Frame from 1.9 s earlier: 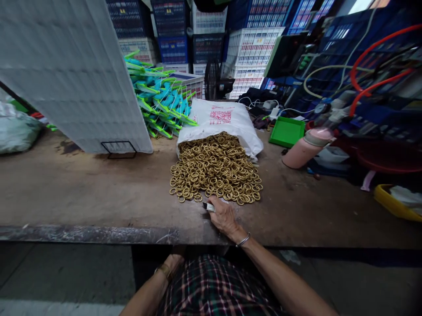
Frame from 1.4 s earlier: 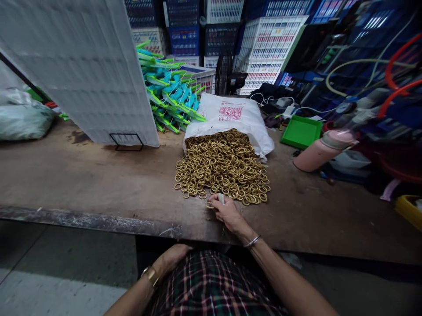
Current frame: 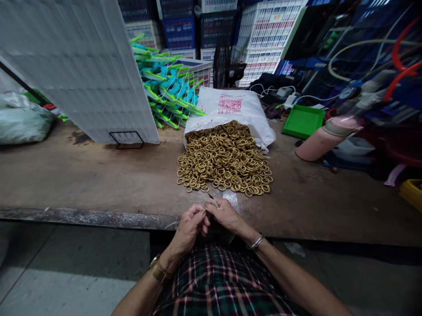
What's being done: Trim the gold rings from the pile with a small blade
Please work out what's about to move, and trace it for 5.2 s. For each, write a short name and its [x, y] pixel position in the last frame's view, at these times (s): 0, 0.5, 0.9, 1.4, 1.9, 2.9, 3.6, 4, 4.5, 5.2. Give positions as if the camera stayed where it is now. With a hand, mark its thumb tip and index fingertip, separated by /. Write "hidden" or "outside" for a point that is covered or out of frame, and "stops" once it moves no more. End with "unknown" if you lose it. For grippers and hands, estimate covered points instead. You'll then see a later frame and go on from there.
small blade with white handle: [214, 200] [212, 207] [207, 212] [206, 188] [207, 186] [208, 193] [205, 203] [203, 199] [202, 203] [205, 191]
right hand: [205, 205]/[209, 213] [212, 210]/[209, 214] [213, 216]/[206, 215] [208, 192]/[206, 185] [210, 188]/[207, 185] [201, 194]/[203, 197] [210, 209]/[202, 207] [211, 205]/[203, 199] [208, 207]/[200, 204] [209, 194]/[206, 188]

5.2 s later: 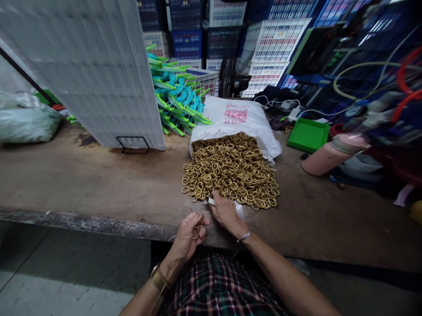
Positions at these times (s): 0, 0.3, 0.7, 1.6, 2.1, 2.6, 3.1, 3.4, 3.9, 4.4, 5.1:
small blade with white handle: [211, 201] [212, 201] [214, 214] [221, 211] [214, 221] [213, 220] [220, 200] [222, 199] [217, 210] [217, 208] [211, 212]
gold ring: hidden hidden [208, 212] [212, 219] [208, 221] [209, 220] [202, 222] hidden hidden hidden hidden
gold ring: hidden hidden hidden hidden hidden hidden [216, 198] [216, 198] [209, 210] [208, 211] [205, 213]
left hand: [201, 213]/[202, 219] [198, 215]/[199, 214] [205, 213]/[204, 214] [211, 219]/[211, 226] [207, 218]/[206, 225] [209, 222]/[206, 230] [201, 217]/[202, 224] [199, 219]/[200, 220] [209, 209]/[207, 209] [209, 211]/[207, 217] [204, 210]/[204, 216]
right hand: [215, 205]/[212, 199] [214, 203]/[213, 198] [215, 216]/[210, 213] [213, 214]/[215, 222] [216, 225]/[212, 227] [218, 226]/[211, 224] [222, 201]/[220, 196] [223, 202]/[220, 197] [214, 210]/[211, 208] [209, 207]/[213, 214] [215, 217]/[209, 215]

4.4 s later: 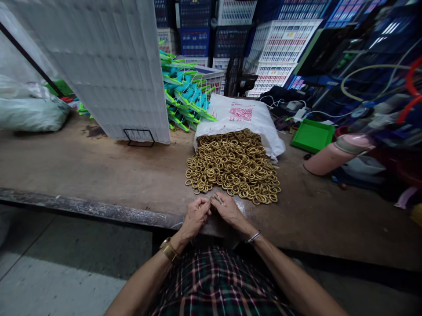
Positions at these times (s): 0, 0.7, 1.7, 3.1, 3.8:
left hand: [212, 200]/[210, 207] [208, 200]/[207, 206] [202, 199]/[202, 205] [209, 204]/[203, 205] [207, 202]/[205, 205]
right hand: [212, 198]/[215, 205] [216, 209]/[211, 206] [212, 199]/[210, 205] stops

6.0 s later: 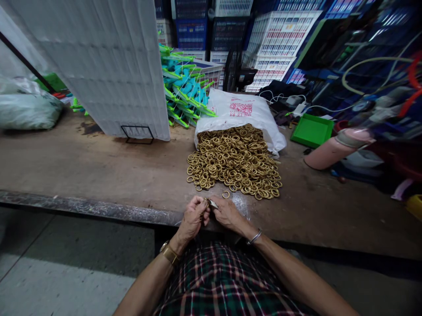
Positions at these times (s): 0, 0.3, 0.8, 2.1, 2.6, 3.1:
small blade with white handle: [213, 204] [212, 199] [215, 195] [215, 196] [212, 202] [208, 204]
right hand: [217, 209]/[209, 209] [214, 205]/[211, 206] [205, 200]/[207, 208] [207, 198]/[211, 205] [211, 204]/[210, 209] [213, 209]/[207, 209]

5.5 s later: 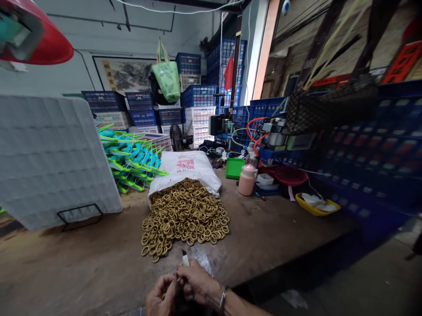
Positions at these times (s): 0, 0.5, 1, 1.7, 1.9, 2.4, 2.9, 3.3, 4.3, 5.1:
small blade with white handle: [185, 259] [187, 255] [184, 252] [179, 271] [179, 272] [177, 264] [168, 234] [176, 236] [184, 255] [181, 257]
gold ring: [178, 278] [181, 268] [177, 266] [172, 263] [172, 264] [182, 273] hidden hidden hidden hidden
bunch of gold rings: hidden [178, 287] [172, 288] [169, 288] [169, 289] [164, 296] [160, 303] [161, 296] [171, 294] [169, 297]
left hand: [177, 277]/[178, 284] [180, 259]/[180, 274] [175, 264]/[175, 275] [171, 263]/[171, 270] [171, 264]/[171, 271] [177, 272]/[177, 282] [164, 278]/[165, 283] [164, 272]/[164, 281] [175, 267]/[174, 275] [173, 271]/[173, 282]
right hand: [177, 273]/[177, 270] [177, 257]/[182, 268] [177, 257]/[180, 268] [187, 274]/[176, 273] [187, 274]/[177, 273] [184, 268]/[179, 263] [173, 233]/[169, 231] [176, 238]/[173, 238] [176, 262]/[181, 270] [174, 265]/[177, 274]

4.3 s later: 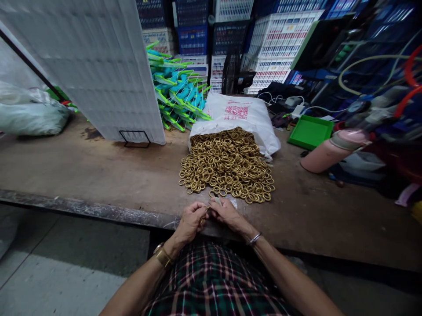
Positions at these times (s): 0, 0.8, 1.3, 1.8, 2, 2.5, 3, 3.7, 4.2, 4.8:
small blade with white handle: [217, 200] [215, 201] [211, 211] [208, 207] [214, 199] [212, 197] [222, 200] [219, 201] [215, 203] [211, 203]
gold ring: hidden hidden hidden hidden hidden hidden [212, 201] [207, 206] [204, 212] [202, 212]
bunch of gold rings: [201, 223] [200, 225] [199, 224] [196, 229] [179, 248] [190, 244] hidden hidden hidden hidden
left hand: [208, 207]/[206, 211] [207, 210]/[204, 216] [205, 208]/[202, 214] [207, 216]/[201, 221] [190, 241]/[185, 244] [201, 236]/[197, 237] [194, 245]/[201, 238] [191, 220]/[193, 218] [202, 211]/[201, 216] [202, 212]/[203, 220]
right hand: [209, 202]/[212, 210] [207, 204]/[209, 212] [214, 217]/[207, 217] [215, 213]/[209, 208] [219, 203]/[215, 198] [217, 200]/[214, 197] [214, 199]/[216, 204] [208, 204]/[213, 208] [204, 208]/[209, 213] [203, 206]/[208, 214]

